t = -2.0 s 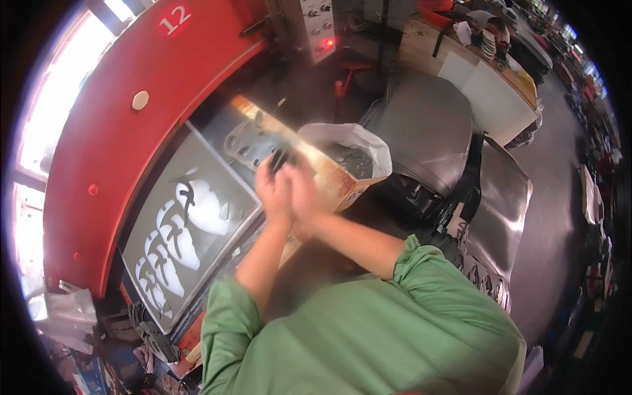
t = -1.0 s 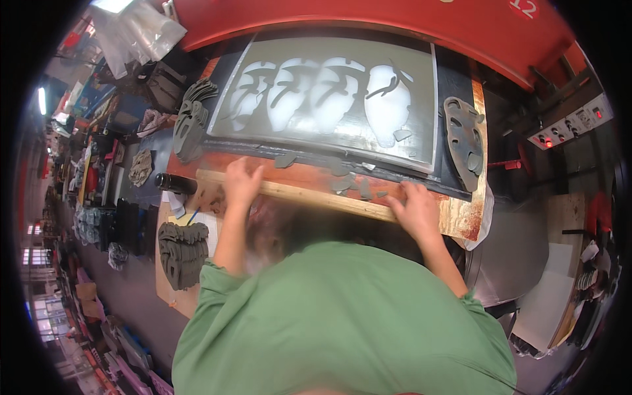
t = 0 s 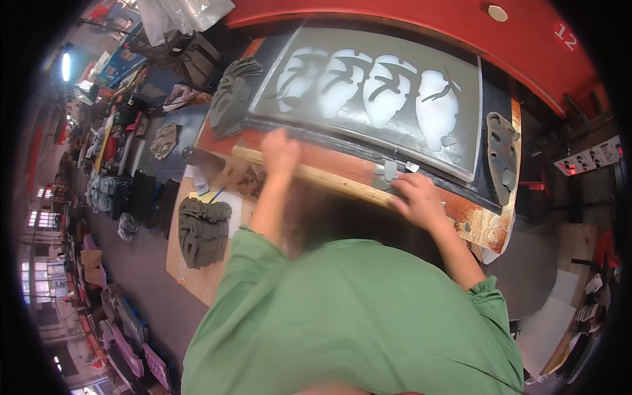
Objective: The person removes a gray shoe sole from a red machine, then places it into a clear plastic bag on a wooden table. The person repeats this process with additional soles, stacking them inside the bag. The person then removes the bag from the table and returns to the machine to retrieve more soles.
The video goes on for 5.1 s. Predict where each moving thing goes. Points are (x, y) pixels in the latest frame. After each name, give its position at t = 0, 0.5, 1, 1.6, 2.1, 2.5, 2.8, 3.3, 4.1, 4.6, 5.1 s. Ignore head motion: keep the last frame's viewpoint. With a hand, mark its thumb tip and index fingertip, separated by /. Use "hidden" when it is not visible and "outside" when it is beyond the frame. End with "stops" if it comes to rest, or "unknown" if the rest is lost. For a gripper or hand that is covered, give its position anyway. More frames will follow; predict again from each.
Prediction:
sole-shaped cutting die: (502, 156) (502, 156) (502, 156) (502, 156) (502, 156) (502, 156) (502, 156) (497, 143) (523, 162) (522, 165) (482, 159)
bunch of gray offcuts: (388, 175) (399, 184) (388, 175) (385, 173) (392, 167) (491, 193) (550, 203) hidden hidden hidden hidden
left hand: (291, 139)/(284, 130) (243, 143)/(234, 139) (248, 145)/(239, 140) (375, 185)/(374, 165) (383, 180)/(387, 171) (479, 179)/(479, 160) (526, 194)/(527, 176) (288, 204)/(288, 196) (295, 215)/(295, 211) (317, 215)/(318, 210) (319, 215)/(320, 210)
right hand: (392, 200)/(395, 182) (428, 205)/(431, 197) (394, 188)/(403, 173) (385, 191)/(398, 177) (389, 182)/(395, 162) (488, 190)/(497, 176) (540, 203)/(550, 197) (497, 140)/(503, 132) (522, 147)/(515, 146) (543, 162)/(517, 148) (480, 167)/(490, 151)

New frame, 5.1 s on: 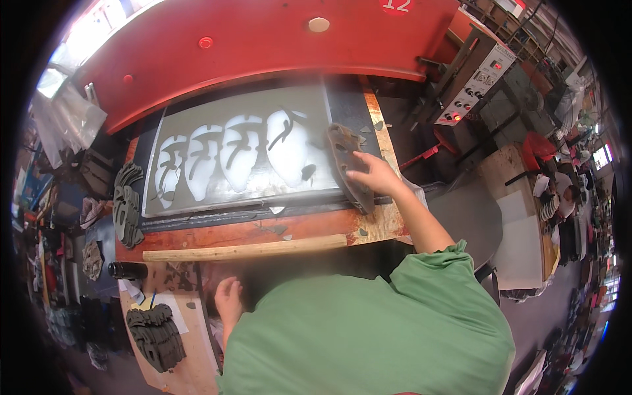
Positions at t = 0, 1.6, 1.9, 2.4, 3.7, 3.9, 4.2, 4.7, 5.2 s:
sole-shaped cutting die: (349, 166) (370, 161) (373, 163) (380, 154) (380, 154) (380, 154) hidden hidden hidden
clear plastic bag: hidden hidden hidden hidden hidden (74, 142) (76, 136) (69, 134) (96, 293)
left hand: (235, 283)/(235, 278) (231, 285)/(230, 282) (232, 282)/(230, 279) (199, 298)/(198, 295) (151, 314)/(153, 313) (153, 303)/(156, 304) (153, 302)/(153, 302) (153, 316)/(152, 315) (102, 307)/(103, 291)
right hand: (351, 173)/(357, 153) (361, 165)/(369, 140) (367, 158)/(371, 143) (252, 203)/(247, 190) (66, 107)/(70, 102) (73, 116)/(77, 115) (75, 119)/(74, 119) (72, 117)/(80, 112) (123, 340)/(126, 333)

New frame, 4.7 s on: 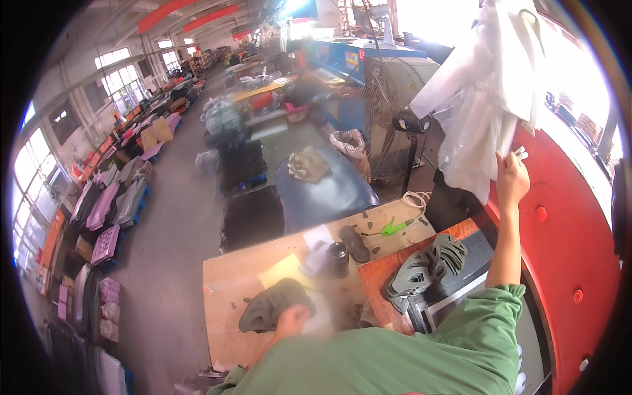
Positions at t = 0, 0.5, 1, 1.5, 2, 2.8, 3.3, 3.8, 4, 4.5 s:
clear plastic bag: (479, 153) (321, 275) (255, 297) (231, 311) (250, 316) (228, 332) (223, 341) (232, 351) (229, 353) (224, 333)
left hand: (306, 314)/(306, 310) (300, 271)/(321, 270) (253, 303)/(256, 288) (209, 312)/(185, 296) (222, 299)/(216, 301) (217, 323)/(207, 312) (218, 332)/(224, 326) (216, 333)/(216, 329) (219, 333)/(214, 328) (225, 325)/(211, 318)
right hand: (498, 152)/(508, 167) (290, 347)/(299, 344) (273, 274)/(275, 263) (238, 302)/(236, 298) (249, 334)/(230, 320) (229, 320)/(228, 315) (217, 338)/(197, 330) (226, 338)/(235, 328) (230, 347)/(239, 331) (225, 322)/(232, 319)

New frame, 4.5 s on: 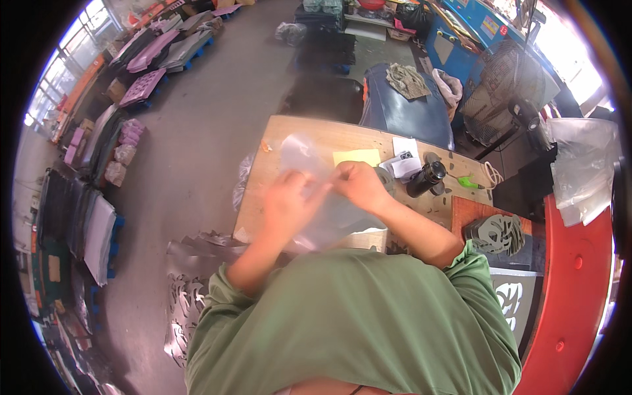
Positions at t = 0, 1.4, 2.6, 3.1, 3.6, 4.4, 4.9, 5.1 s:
clear plastic bag: (316, 197) (325, 178) (325, 151) (363, 31) (322, 160) (264, 235) (286, 251) (279, 256)
left hand: (326, 188)/(312, 173) (253, 171)/(247, 183) (273, 142)/(275, 125) (325, 129)/(319, 137) (258, 170)/(253, 158) (224, 253)/(223, 249) (212, 274)/(224, 275) (216, 301)/(229, 303)
right hand: (325, 184)/(331, 184) (407, 142)/(411, 146) (363, 125)/(365, 109) (421, 81)/(421, 75) (360, 123)/(361, 115) (321, 209)/(319, 207) (337, 231)/(330, 236) (348, 227)/(347, 227)

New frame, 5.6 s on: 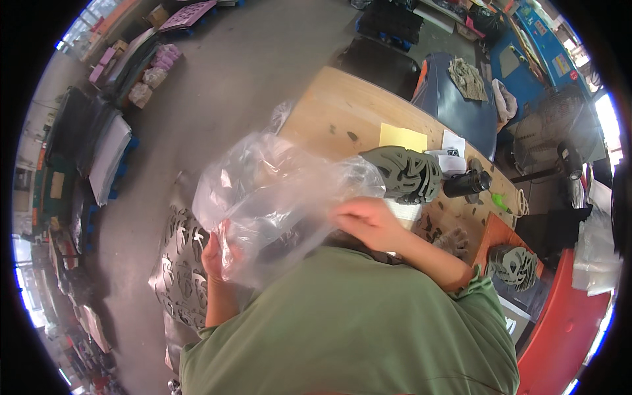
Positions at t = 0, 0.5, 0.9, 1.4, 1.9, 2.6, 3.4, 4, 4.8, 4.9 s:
clear plastic bag: (281, 205) (258, 176) (308, 149) (286, 138) (299, 143) (276, 128) (292, 137) (258, 136) (252, 121) (247, 117)
left hand: (207, 235)/(227, 221) (213, 196)/(231, 177) (299, 163)/(310, 157) (302, 155)/(314, 152) (306, 165)/(313, 163) (249, 143)/(273, 140) (245, 148)/(249, 139) (218, 120)/(212, 105) (223, 143)/(231, 136) (222, 135)/(230, 129)
right hand: (345, 222)/(338, 218) (283, 195)/(283, 189) (327, 129)/(335, 132) (306, 118)/(320, 114) (312, 134)/(328, 119) (288, 134)/(286, 123) (282, 146)/(279, 132) (284, 174)/(288, 166) (302, 153)/(293, 128) (296, 151)/(279, 130)

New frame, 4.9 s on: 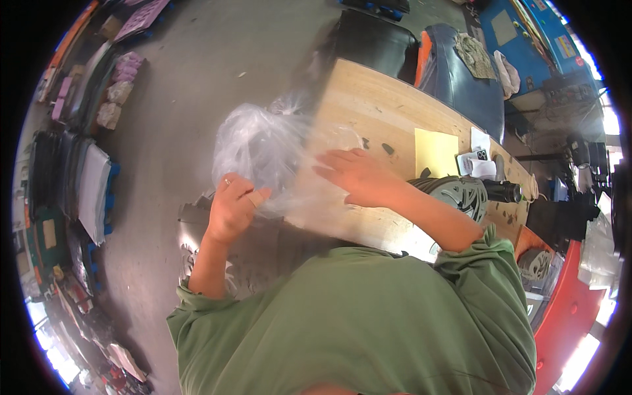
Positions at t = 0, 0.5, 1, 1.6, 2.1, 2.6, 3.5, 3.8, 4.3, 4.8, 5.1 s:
clear plastic bag: (278, 163) (278, 188) (298, 183) (275, 211) (277, 206) (272, 183) (301, 155) (316, 139) (334, 130) (307, 120) (311, 153)
small oval gray scrap: (388, 149) (388, 149) (388, 149) (372, 150) (360, 142) (348, 147) (366, 223) stops
tiny gray scrap: (365, 142) (365, 142) (365, 142) (365, 142) (357, 164) (350, 185) (345, 230) stops
left hand: (255, 199)/(266, 192) (226, 200)/(228, 170) (305, 212)/(299, 206) (284, 243)/(277, 242) (283, 239)/(278, 237) (274, 211)/(273, 209) (313, 185)/(316, 179) (345, 190)/(355, 183) (310, 191)/(321, 181) (323, 183)/(327, 173) (314, 167)/(311, 146)
right hand: (347, 194)/(323, 171) (338, 184)/(335, 179) (341, 197)/(340, 189) (374, 151)/(381, 151) (362, 146)/(365, 142) (353, 182)/(352, 179) (363, 221)/(366, 207) (350, 169)/(366, 154) (389, 124)/(386, 134) (339, 168)/(321, 150) (343, 188)/(344, 188)

